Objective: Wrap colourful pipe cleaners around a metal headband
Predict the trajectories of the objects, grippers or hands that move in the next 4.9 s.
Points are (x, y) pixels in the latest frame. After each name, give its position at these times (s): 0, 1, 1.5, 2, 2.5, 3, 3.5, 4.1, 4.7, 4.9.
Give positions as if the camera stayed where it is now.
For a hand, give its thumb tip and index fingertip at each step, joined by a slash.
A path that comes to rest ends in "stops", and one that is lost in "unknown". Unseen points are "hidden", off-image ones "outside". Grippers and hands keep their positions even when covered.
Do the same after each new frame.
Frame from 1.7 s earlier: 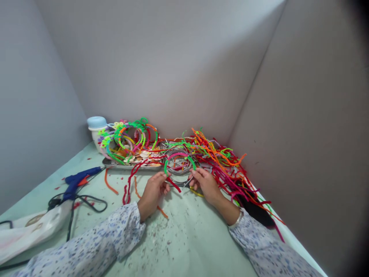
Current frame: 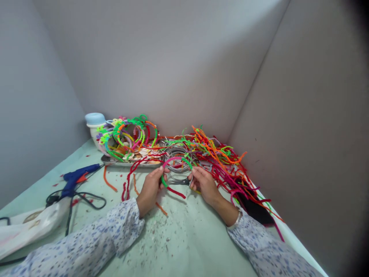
metal headband wrapped in pink, green and red: (175, 158) (181, 174) (181, 179) (181, 179) (176, 174) (173, 172) (172, 171) (176, 166) (180, 158) (180, 158)
left hand: (165, 166)/(169, 172) (174, 174)/(175, 183) (177, 178)/(179, 179) (177, 178)/(181, 177) (172, 172)/(174, 174) (168, 172)/(169, 172) (166, 170)/(170, 168) (167, 174)/(170, 165) (170, 172)/(170, 164) (169, 170)/(168, 162)
right hand: (193, 169)/(190, 172) (190, 172)/(187, 177) (188, 177)/(182, 176) (187, 178)/(182, 177) (189, 176)/(184, 174) (189, 175)/(185, 174) (188, 177)/(184, 175) (190, 172)/(188, 171) (195, 166)/(194, 167) (193, 167)/(193, 166)

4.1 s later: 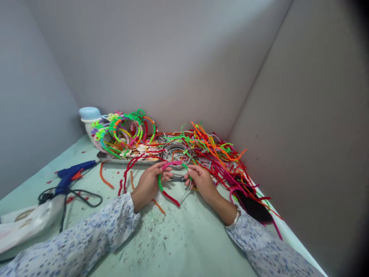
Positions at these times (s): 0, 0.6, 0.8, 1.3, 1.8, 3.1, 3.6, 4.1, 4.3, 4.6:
metal headband wrapped in pink, green and red: (174, 163) (179, 155) (178, 154) (171, 157) (175, 162) stops
long red pipe cleaner: (131, 164) (131, 164) (131, 164) (131, 164) (131, 164) (129, 164) (166, 160) (183, 162) stops
long red pipe cleaner: (128, 165) (128, 165) (128, 165) (128, 165) (128, 165) (126, 167) (161, 165) (171, 164) (169, 164) (174, 167)
left hand: (165, 171)/(168, 162) (168, 169)/(167, 161) (167, 167)/(166, 159) (165, 162)/(167, 163) (167, 163)/(170, 163) (131, 165)/(130, 166) (169, 159)/(165, 163) (180, 161)/(177, 170) (178, 160)/(176, 168) (180, 159)/(183, 169)
right hand: (188, 170)/(187, 168) (193, 163)/(192, 164) (192, 164)/(191, 163) (185, 169)/(184, 166) (204, 158)/(201, 160) (198, 148)/(196, 150) (175, 156)/(171, 155) (188, 154)/(184, 154) (189, 155)/(186, 154) (186, 157)/(184, 159)

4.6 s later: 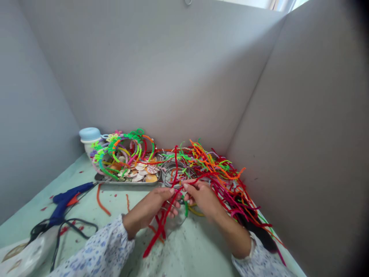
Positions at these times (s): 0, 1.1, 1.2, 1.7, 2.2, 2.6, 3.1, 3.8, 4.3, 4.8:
long red pipe cleaner: (181, 188) (185, 207) (186, 209) (185, 208) (184, 205) (194, 195) (202, 191) (203, 190) (196, 189) (209, 225)
long red pipe cleaner: (172, 192) (181, 206) (181, 207) (181, 207) (181, 204) (192, 192) (199, 189) (201, 188) (194, 189) (203, 227)
left hand: (177, 189)/(181, 198) (187, 212)/(185, 222) (187, 214)/(185, 224) (186, 214)/(185, 226) (182, 218)/(184, 222) (174, 210)/(180, 219) (175, 213)/(181, 223) (173, 210)/(178, 219) (171, 212)/(173, 222) (170, 212)/(174, 213)
right hand: (184, 184)/(181, 185) (191, 175)/(194, 182) (192, 173)/(197, 182) (199, 170)/(195, 171) (211, 164)/(207, 165) (222, 160)/(219, 161) (227, 159)/(225, 161) (234, 161)/(234, 163) (228, 161)/(228, 161) (203, 177)/(199, 176)

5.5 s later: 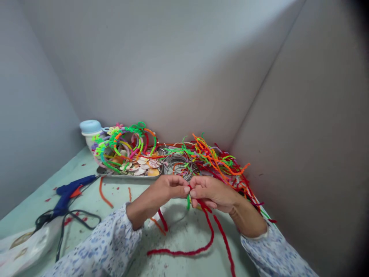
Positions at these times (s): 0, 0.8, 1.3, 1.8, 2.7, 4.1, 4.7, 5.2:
long red pipe cleaner: (220, 226) (206, 222) (187, 205) (187, 197) (186, 187) (188, 189) (188, 186) (197, 185)
long red pipe cleaner: (205, 246) (188, 230) (184, 204) (184, 195) (185, 185) (186, 187) (186, 185) (195, 185)
left hand: (191, 190)/(190, 192) (186, 178)/(191, 185) (200, 199)/(200, 207) (195, 194)/(198, 202) (187, 190)/(192, 196) (185, 192)/(190, 199) (183, 191)/(188, 196) (187, 197)/(184, 203)
right hand: (189, 193)/(192, 191) (192, 173)/(190, 176) (205, 160)/(204, 157) (212, 156)/(212, 154) (222, 155)/(224, 156) (219, 159)/(222, 153) (223, 157)/(226, 155) (232, 155)/(235, 155)

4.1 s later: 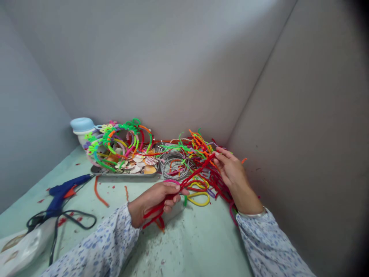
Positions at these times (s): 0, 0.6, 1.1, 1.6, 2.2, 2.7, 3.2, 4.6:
long red pipe cleaner: (184, 185) (185, 182) (193, 181) (204, 173) (209, 169) (207, 167) (244, 209) (250, 223)
long red pipe cleaner: (183, 182) (183, 181) (192, 181) (202, 173) (206, 168) (203, 165) (179, 156) (197, 134)
left hand: (182, 187)/(187, 194) (180, 186)/(185, 192) (184, 192)/(181, 198) (181, 191)/(175, 202) (178, 183)/(173, 195) (176, 178)/(172, 189) (174, 168)/(174, 178) (196, 130)/(196, 125)
right hand: (215, 154)/(218, 148) (219, 152)/(221, 150) (228, 150)/(231, 150) (237, 149)/(242, 149) (245, 150)/(248, 149) (239, 150)/(242, 147) (259, 143)/(260, 142) (248, 144)/(250, 142)

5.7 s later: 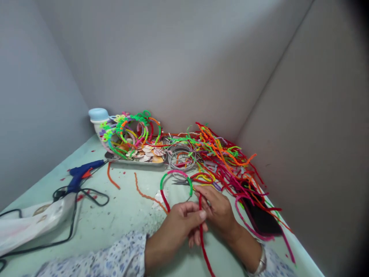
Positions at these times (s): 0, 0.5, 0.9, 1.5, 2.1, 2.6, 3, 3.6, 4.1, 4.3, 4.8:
long red pipe cleaner: (202, 232) (199, 218) (199, 215) (199, 220) (207, 220) (209, 216) (200, 213) (199, 210) (200, 213) (199, 216) (197, 212)
left hand: (209, 211)/(206, 222) (207, 218)/(204, 229) (205, 215)/(206, 225) (206, 214)/(206, 224) (209, 222)/(206, 217) (195, 173)/(194, 178) (185, 168)/(184, 175) (185, 166)/(190, 171) (188, 169)/(188, 175) (186, 170)/(185, 176) (186, 168)/(193, 173)
right hand: (204, 197)/(193, 187) (202, 193)/(192, 184) (207, 183)/(202, 175) (207, 182)/(201, 181) (208, 178)/(205, 183) (191, 181)/(189, 187) (188, 184)/(189, 192) (190, 184)/(189, 191) (187, 186)/(189, 194) (186, 188)/(189, 196) (189, 186)/(188, 194)

